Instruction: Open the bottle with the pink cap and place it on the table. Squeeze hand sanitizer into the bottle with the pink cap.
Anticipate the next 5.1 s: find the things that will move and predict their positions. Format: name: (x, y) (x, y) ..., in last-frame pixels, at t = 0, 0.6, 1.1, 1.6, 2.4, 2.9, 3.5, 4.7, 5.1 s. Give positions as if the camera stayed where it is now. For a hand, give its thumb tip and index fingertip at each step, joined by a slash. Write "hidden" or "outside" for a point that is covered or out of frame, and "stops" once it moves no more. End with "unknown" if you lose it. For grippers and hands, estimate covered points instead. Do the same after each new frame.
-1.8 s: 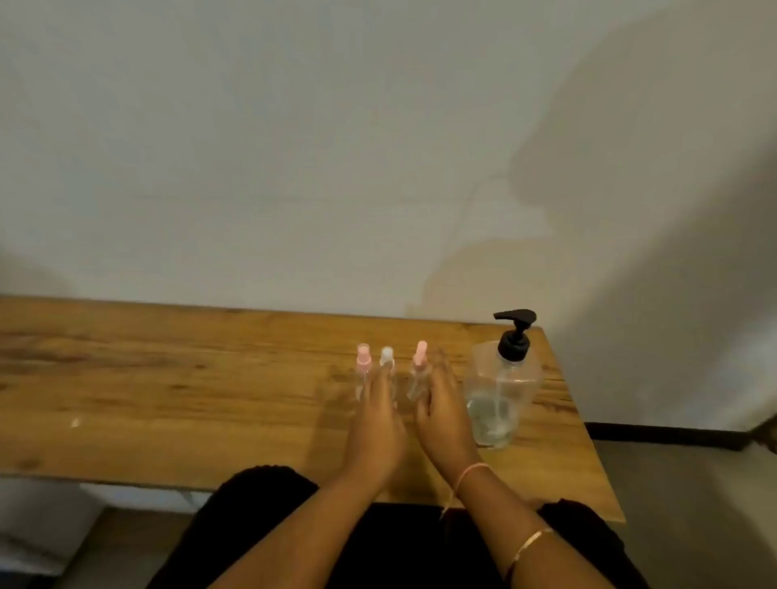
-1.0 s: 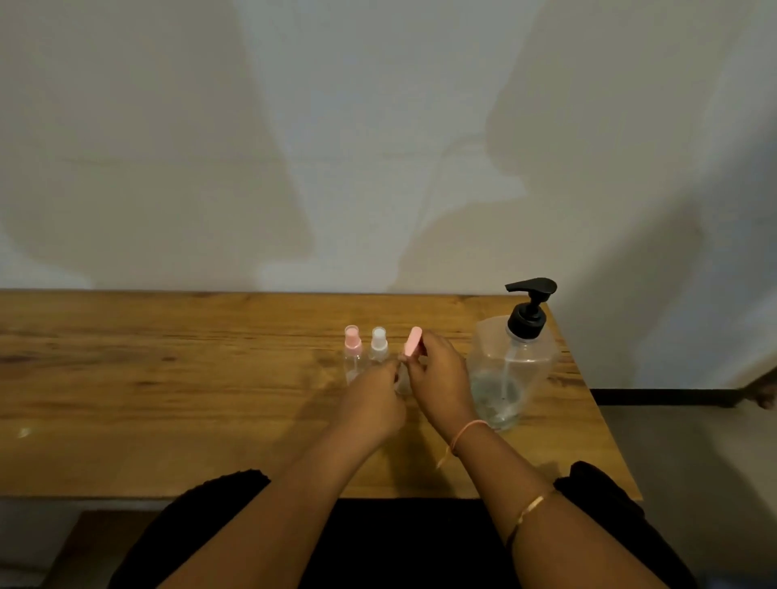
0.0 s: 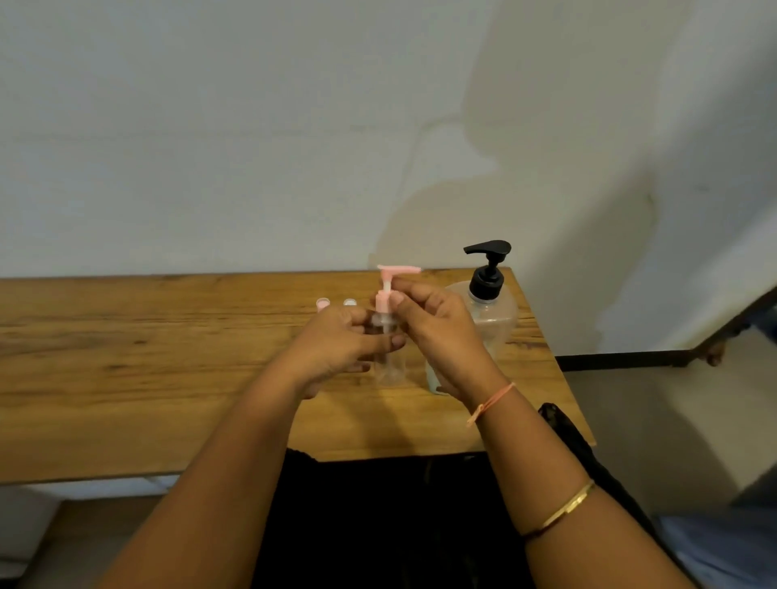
small clear plastic bottle: (387, 349) (376, 344) (370, 336) (370, 341) (351, 333) (341, 329) (351, 327) (405, 284) (434, 264)
pink pump cap with tube: (386, 294) (380, 286) (380, 292) (383, 296) (424, 288) (395, 347) (395, 363) (425, 379) (425, 379)
left hand: (406, 342)/(405, 328) (402, 331)/(387, 313) (397, 333)/(380, 321) (392, 335)/(380, 316) (358, 342)/(351, 314) (345, 330)/(333, 305) (363, 326)/(349, 304) (421, 295)/(408, 264) (457, 277)/(436, 230)
right hand: (387, 295)/(374, 283) (361, 291)/(401, 253) (374, 296)/(402, 238) (358, 303)/(399, 242) (397, 281)/(411, 276) (390, 345)/(398, 341) (404, 372)/(401, 366) (483, 262)/(484, 232) (490, 257)/(489, 231)

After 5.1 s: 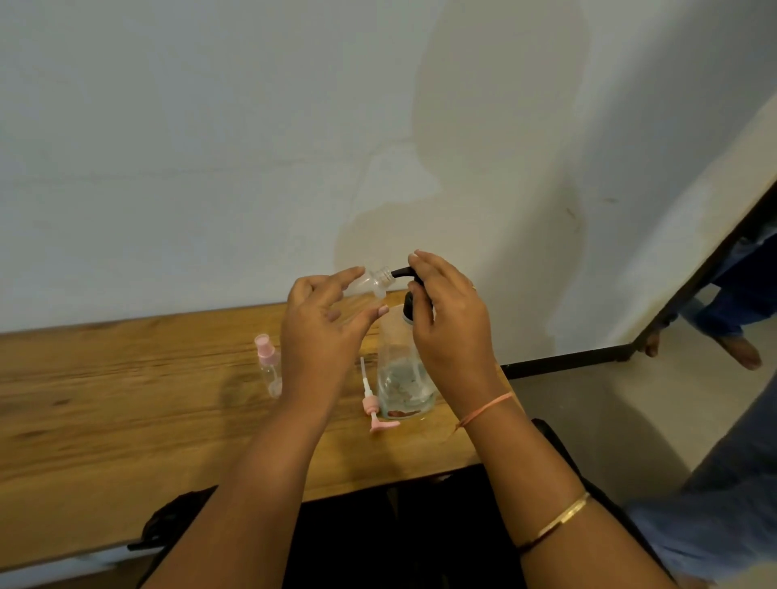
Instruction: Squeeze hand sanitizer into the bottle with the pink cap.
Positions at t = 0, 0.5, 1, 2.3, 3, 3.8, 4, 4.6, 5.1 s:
left hand: (386, 302)/(361, 258) (397, 304)/(375, 257) (395, 306)/(356, 269) (396, 305)/(378, 263) (396, 307)/(379, 264) (396, 305)/(378, 265) (396, 309)/(380, 272) (396, 300)/(377, 262) (399, 302)/(377, 265)
right hand: (416, 280)/(414, 255) (417, 286)/(410, 257) (411, 287)/(403, 258) (413, 263)/(398, 277) (415, 257)/(402, 269) (418, 254)/(413, 260) (420, 258)/(426, 249) (418, 249)/(414, 260) (421, 250)/(422, 253)

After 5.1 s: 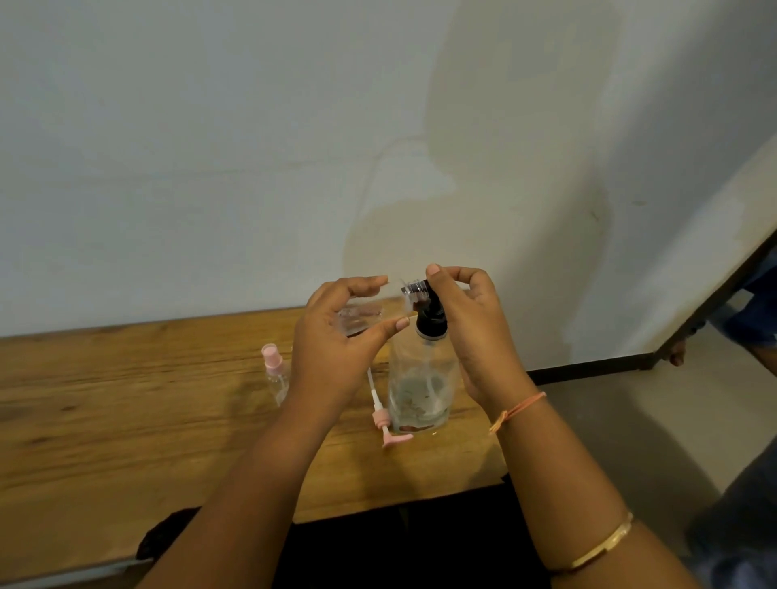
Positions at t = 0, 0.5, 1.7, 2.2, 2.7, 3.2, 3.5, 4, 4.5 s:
right hand: (437, 261)/(438, 263) (435, 264)/(431, 267) (441, 255)/(432, 271) (434, 268)/(437, 264) (439, 262)/(426, 276) (433, 272)/(412, 295) (437, 263)/(416, 293) (436, 274)/(412, 278) (434, 264)/(414, 268)

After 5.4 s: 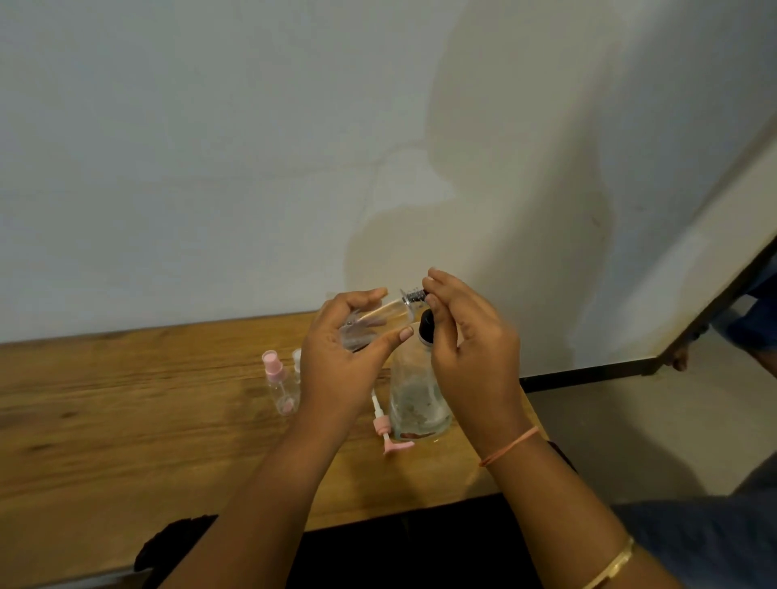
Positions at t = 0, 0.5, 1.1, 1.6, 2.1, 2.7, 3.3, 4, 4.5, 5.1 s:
left hand: (414, 328)/(389, 290) (412, 331)/(386, 293) (408, 331)/(387, 295) (412, 327)/(386, 291) (411, 334)/(387, 304) (410, 334)/(385, 308) (412, 329)/(387, 303) (414, 328)/(391, 304) stops
right hand: (436, 297)/(427, 276) (435, 307)/(424, 277) (434, 305)/(429, 306) (434, 296)/(429, 294) (435, 306)/(432, 307) (439, 308)/(428, 300) stops

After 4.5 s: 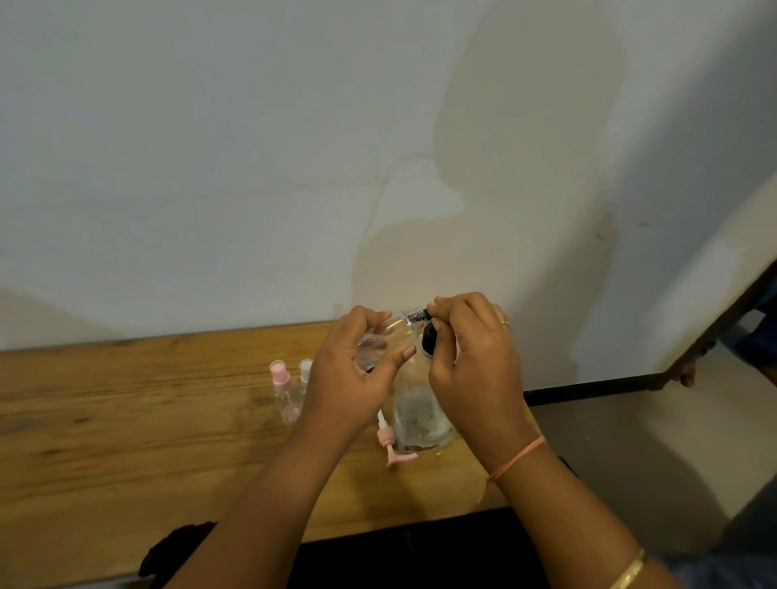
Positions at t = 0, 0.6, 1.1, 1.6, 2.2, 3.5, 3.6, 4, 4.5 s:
right hand: (443, 324)/(430, 310) (444, 319)/(433, 307) (444, 319)/(432, 305) (442, 329)/(428, 313) (440, 330)/(428, 316) (445, 291)/(440, 284) (446, 287)/(434, 291) (440, 296)/(421, 300) (438, 291)/(418, 307)

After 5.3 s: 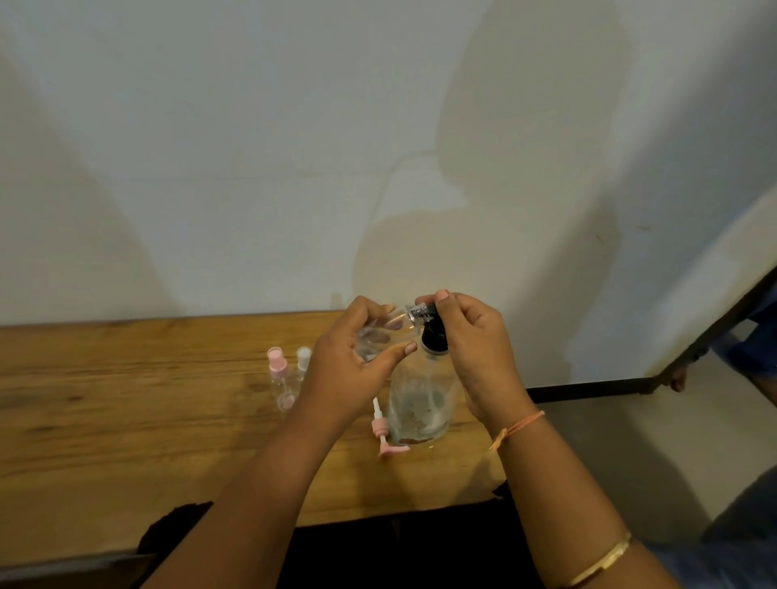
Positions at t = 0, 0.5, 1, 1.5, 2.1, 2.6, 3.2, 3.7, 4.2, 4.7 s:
right hand: (441, 286)/(416, 298) (444, 279)/(416, 305) (440, 284)/(421, 306) (437, 285)/(423, 296) (443, 280)/(428, 303) (450, 274)/(429, 303) (445, 282)/(432, 299) (440, 285)/(431, 296) (445, 277)/(426, 304) (439, 280)/(429, 298)

